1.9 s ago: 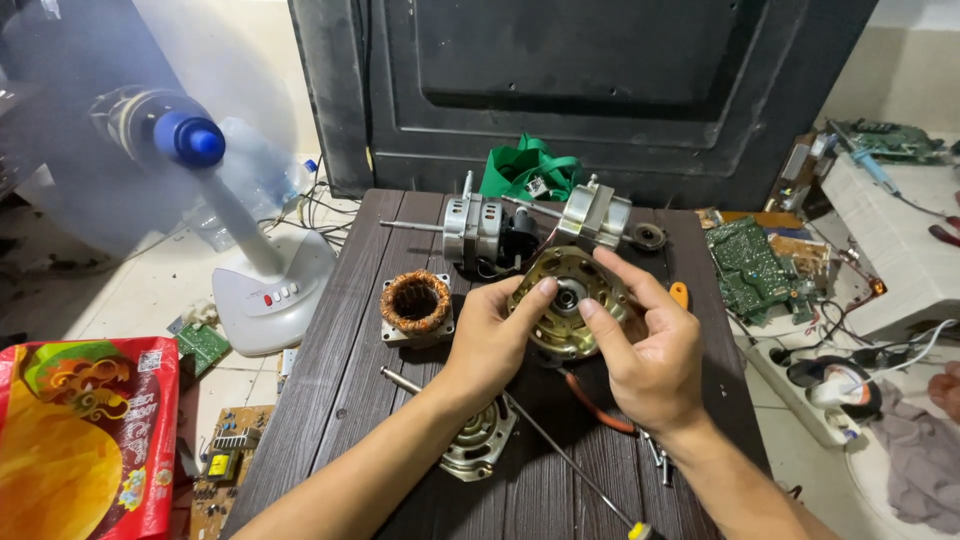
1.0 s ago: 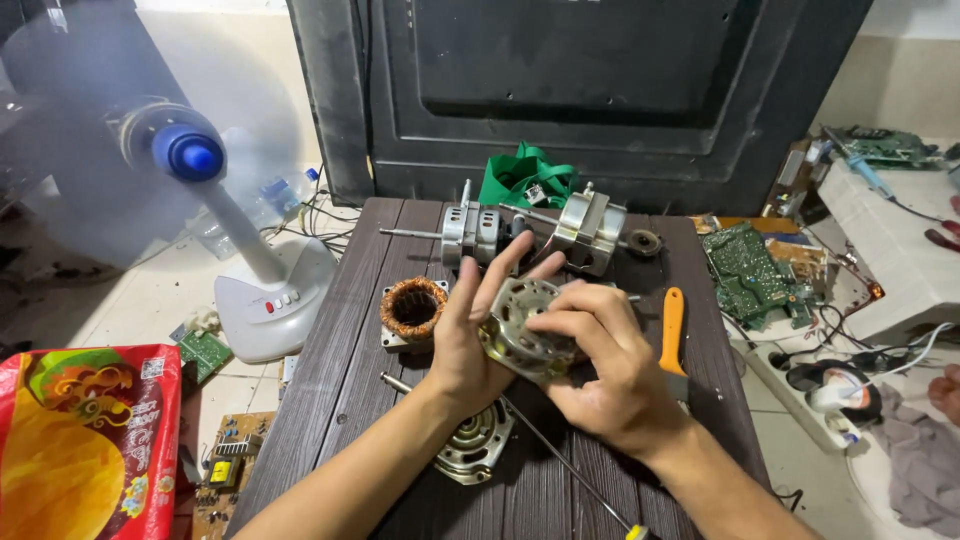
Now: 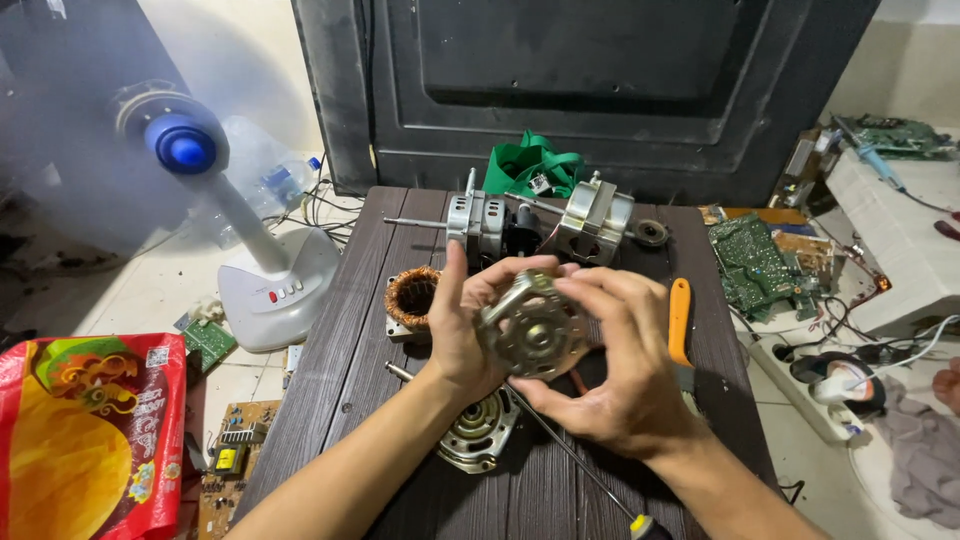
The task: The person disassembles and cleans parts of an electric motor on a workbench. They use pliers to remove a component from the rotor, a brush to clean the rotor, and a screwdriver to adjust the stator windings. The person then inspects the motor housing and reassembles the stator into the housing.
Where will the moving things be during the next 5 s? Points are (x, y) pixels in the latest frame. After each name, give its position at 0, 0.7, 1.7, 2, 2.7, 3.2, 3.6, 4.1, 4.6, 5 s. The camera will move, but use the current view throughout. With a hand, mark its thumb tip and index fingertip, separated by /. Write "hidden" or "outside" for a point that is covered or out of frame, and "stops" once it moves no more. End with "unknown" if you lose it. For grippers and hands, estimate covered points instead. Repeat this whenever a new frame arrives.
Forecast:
brass-toned motor end cover: (533, 327) (575, 309) (415, 313) (424, 313) (430, 312) (436, 310) (438, 311) stops
left hand: (456, 244)/(549, 263) (417, 235)/(416, 267) (395, 219)/(412, 255) (417, 234)/(416, 260) (432, 248)/(426, 261) (434, 249)/(427, 268) (438, 254)/(428, 272) (445, 264)/(441, 277) (465, 300)/(459, 283) (460, 296)/(451, 288)
right hand: (519, 374)/(575, 283) (569, 342)/(598, 261) (394, 361)/(429, 270) (421, 373)/(441, 267) (433, 363)/(433, 263) (446, 354)/(434, 261) (447, 364)/(441, 270) (494, 325)/(473, 273) (496, 314)/(476, 286) (486, 324)/(478, 286)

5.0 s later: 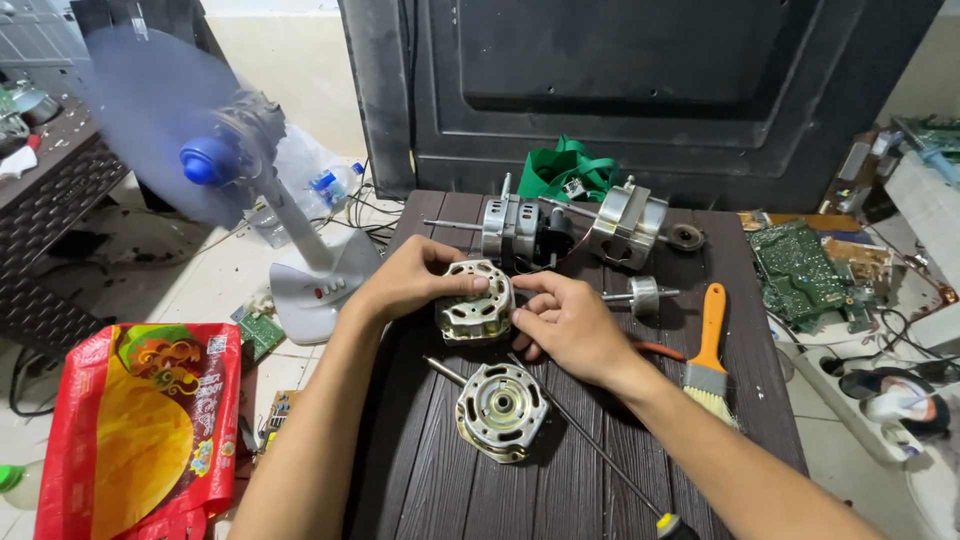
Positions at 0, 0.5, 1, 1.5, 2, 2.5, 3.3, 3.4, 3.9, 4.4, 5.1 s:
brass-toned motor end cover: (475, 301) (474, 305) (473, 306) (481, 309) (512, 271) (526, 282) (527, 288) (514, 282) (488, 282) (459, 282) (394, 251)
copper-wound stator: hidden hidden hidden hidden (525, 240) (528, 275) (554, 280) (547, 281) (522, 294) (538, 297) (471, 296)
left hand: (490, 291)/(482, 284) (487, 299)/(478, 286) (477, 279)/(458, 298) (484, 298)/(469, 276) (520, 322)/(518, 192) (515, 272)/(511, 271) (531, 297)/(533, 242) (542, 315)/(541, 238) (509, 325)/(522, 251) (441, 288)/(500, 234) (343, 217)/(419, 202)
right hand: (514, 318)/(508, 283) (514, 324)/(501, 282) (514, 323)/(505, 287) (504, 313)/(509, 294) (527, 305)/(558, 224) (553, 296)/(557, 281) (519, 323)/(570, 255) (510, 328)/(565, 266) (520, 349)/(525, 252) (521, 344)/(535, 258) (457, 334)/(462, 285)

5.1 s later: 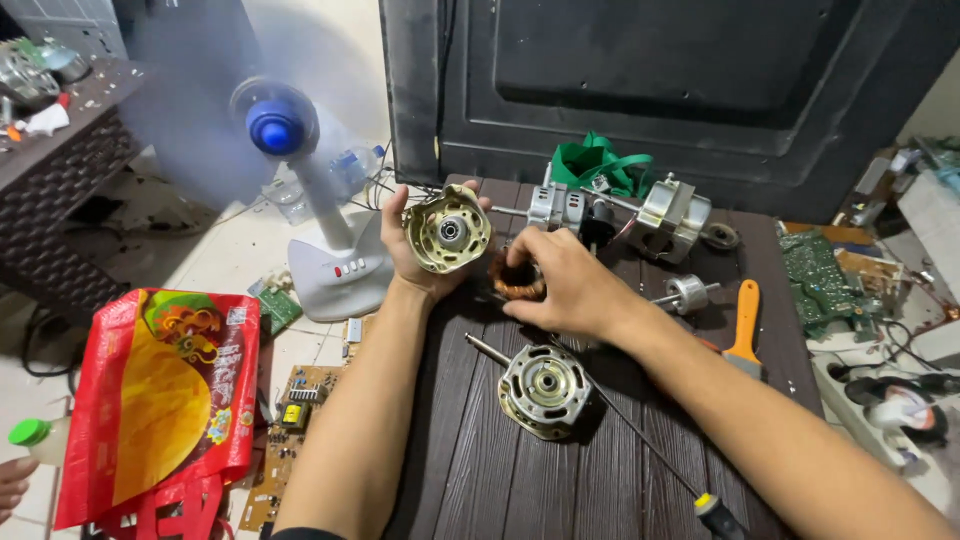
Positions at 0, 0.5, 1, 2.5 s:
brass-toned motor end cover: (447, 229) (455, 228) (513, 187) (608, 292)
silver slotted motor end cover: (545, 390) (532, 391) (614, 360) (615, 379)
orange-handled paintbrush: (744, 337) (744, 337) (744, 337) (675, 358)
left hand: (401, 192)/(475, 183) (425, 191)/(486, 170) (459, 162)/(528, 147) (566, 242)/(632, 253)
right hand: (512, 313)/(521, 265) (523, 438)/(516, 341) (603, 403)/(613, 333) (614, 337)/(597, 322)

